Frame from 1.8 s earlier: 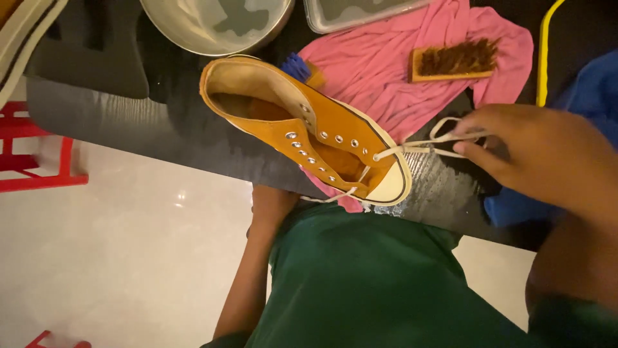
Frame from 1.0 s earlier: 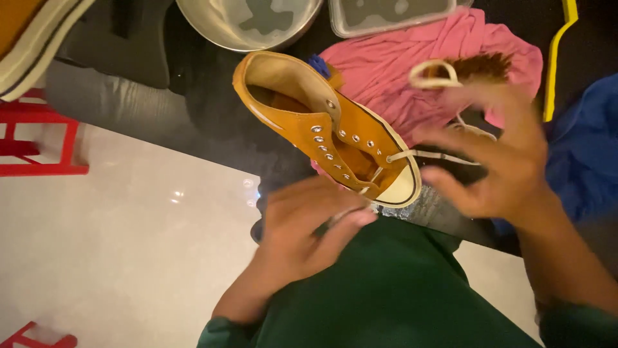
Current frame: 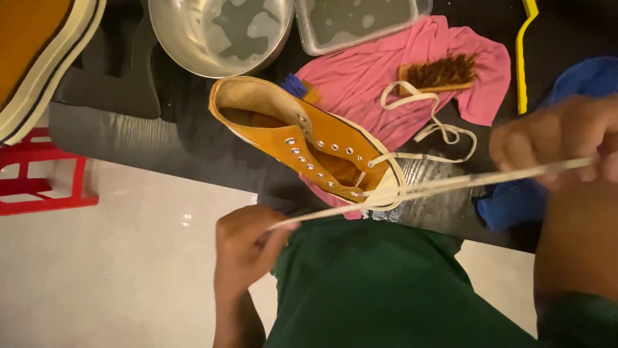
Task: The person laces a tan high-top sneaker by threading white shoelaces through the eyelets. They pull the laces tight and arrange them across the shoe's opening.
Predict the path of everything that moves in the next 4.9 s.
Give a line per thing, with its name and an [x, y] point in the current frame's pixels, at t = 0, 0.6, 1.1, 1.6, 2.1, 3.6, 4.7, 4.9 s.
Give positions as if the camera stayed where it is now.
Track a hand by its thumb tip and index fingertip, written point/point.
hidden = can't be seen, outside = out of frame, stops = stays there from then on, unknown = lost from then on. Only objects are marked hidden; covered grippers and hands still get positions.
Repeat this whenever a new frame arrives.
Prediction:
white shoelace: [406, 191] [377, 202] [374, 208] [375, 217] [428, 189] [367, 192] [408, 115] [411, 112]
left hand: [298, 224]/[292, 233] [225, 224]/[252, 234] [354, 218]/[373, 232] [326, 229]/[324, 227] [357, 235]/[364, 225] [292, 202]/[295, 201] [361, 160]/[360, 152] [360, 165]/[357, 154]
right hand: [592, 180]/[574, 180] [437, 272]/[384, 247] [398, 272]/[401, 290] [407, 235]/[406, 268] [587, 144]/[545, 192] [378, 194]/[378, 164] [370, 155]/[366, 152] [372, 157]/[367, 152]

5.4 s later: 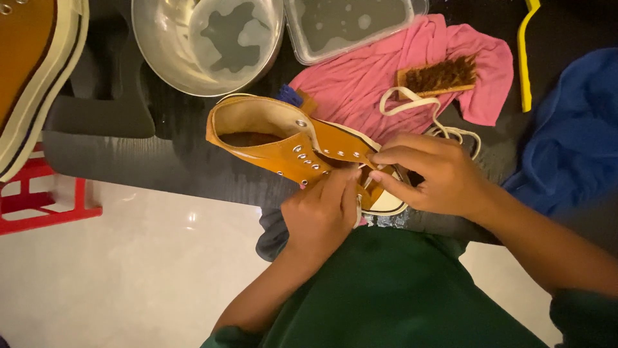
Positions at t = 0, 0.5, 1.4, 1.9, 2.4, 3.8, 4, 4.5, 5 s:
white shoelace: [415, 116] [413, 117] [403, 158] [389, 149] [383, 148] [405, 129] [381, 159] [388, 141] [426, 106]
left hand: [352, 174]/[354, 172] [366, 172]/[360, 169] [357, 176]/[355, 173] [359, 177]/[353, 175] [362, 177]/[356, 178] [364, 186]/[353, 178] [366, 189]/[353, 181] [366, 201]/[353, 201] [431, 172]/[437, 157]
right hand: [375, 169]/[371, 164] [376, 157]/[369, 160] [424, 115]/[424, 124] [422, 128]/[414, 140] [390, 155]/[380, 141] [462, 83]/[463, 61] [379, 151]/[385, 142] [406, 107]/[413, 117] [446, 137]/[460, 120]

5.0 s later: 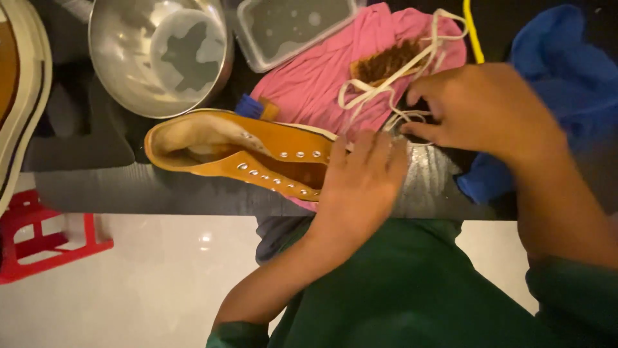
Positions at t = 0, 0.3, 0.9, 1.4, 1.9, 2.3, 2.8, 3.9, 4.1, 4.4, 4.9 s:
white shoelace: [386, 97] [402, 106] [440, 136] [398, 145] [365, 170] [361, 158] [336, 137] [356, 132] [359, 131] [362, 128] [356, 134]
left hand: [392, 161]/[397, 145] [399, 160]/[406, 162] [408, 206]/[392, 180] [400, 188]/[409, 174] [376, 205]/[357, 207] [345, 203]/[343, 180] [295, 203]/[298, 208] [309, 206]/[295, 217] [309, 206]/[293, 219] [304, 205]/[299, 209] [321, 213]/[303, 214]
right hand: [409, 124]/[421, 105] [440, 129]/[444, 131] outside/[601, 45] [451, 232]/[469, 215] [397, 222]/[358, 186] [404, 112]/[385, 128] [327, 180]/[308, 178] [313, 191]/[311, 191] [316, 188]/[311, 187] [318, 191]/[320, 194] [333, 188]/[319, 197]

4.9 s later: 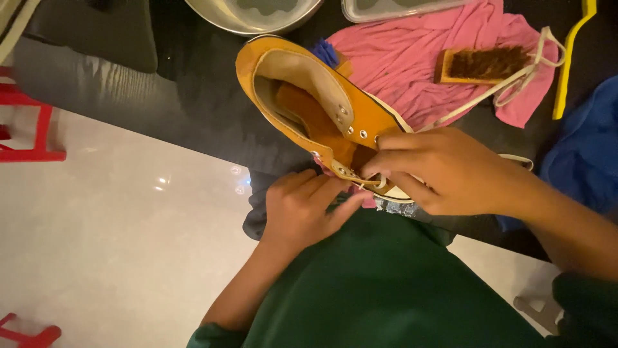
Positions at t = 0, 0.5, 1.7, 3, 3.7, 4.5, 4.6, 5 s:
white shoelace: [439, 121] [368, 182] [382, 172] [382, 177] [381, 176] [379, 177] [380, 178] [387, 164]
left hand: [368, 192]/[347, 187] [328, 216]/[315, 231] [347, 202]/[339, 203] [373, 194]/[344, 183] [322, 197]/[296, 172] [273, 183]/[263, 175] [304, 188]/[288, 168] [361, 193]/[342, 193]
right hand: [388, 170]/[369, 174] [380, 173]/[381, 170] [396, 171]/[395, 158] [376, 191]/[389, 173] [376, 189]/[390, 171] [377, 188]/[390, 172] [377, 188]/[391, 172] [406, 152]/[394, 140]

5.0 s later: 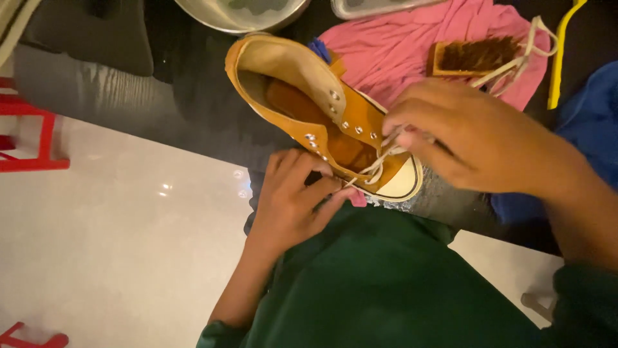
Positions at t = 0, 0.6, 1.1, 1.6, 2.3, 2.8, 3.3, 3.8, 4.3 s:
white shoelace: [380, 160] [386, 156] [387, 155] [391, 157] [396, 163] [412, 145] [408, 127] [394, 150] [397, 159]
left hand: [356, 190]/[338, 191] [314, 204]/[299, 219] [255, 217]/[244, 230] [349, 200]/[341, 205] [245, 181]/[234, 187] [284, 230]/[236, 133] [388, 182]/[389, 158] [348, 190]/[362, 183] [377, 193]/[372, 174]
right hand: [399, 148]/[387, 137] [420, 116]/[419, 121] [429, 101]/[449, 106] [402, 175]/[412, 175] [517, 152]/[514, 143] [540, 122]/[519, 128] [406, 192]/[387, 188] [413, 170]/[409, 166] [380, 175]/[386, 152]

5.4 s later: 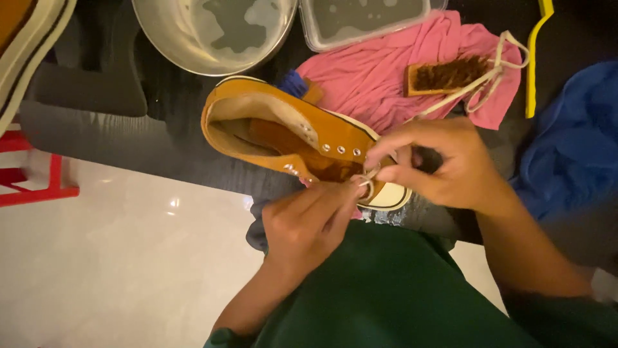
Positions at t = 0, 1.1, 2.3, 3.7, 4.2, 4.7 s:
white shoelace: [371, 175] [366, 168] [366, 167] [392, 120] [418, 109] [383, 132]
left hand: [358, 188]/[358, 186] [351, 156]/[349, 161] [357, 158]/[351, 157] [356, 166]/[348, 164] [356, 172]/[342, 164] [357, 173]/[342, 166]
right hand: [373, 178]/[370, 159] [369, 150]/[371, 148] [368, 144]/[368, 149] [419, 99]/[412, 76] [510, 48]/[506, 43] [417, 102]/[408, 118]

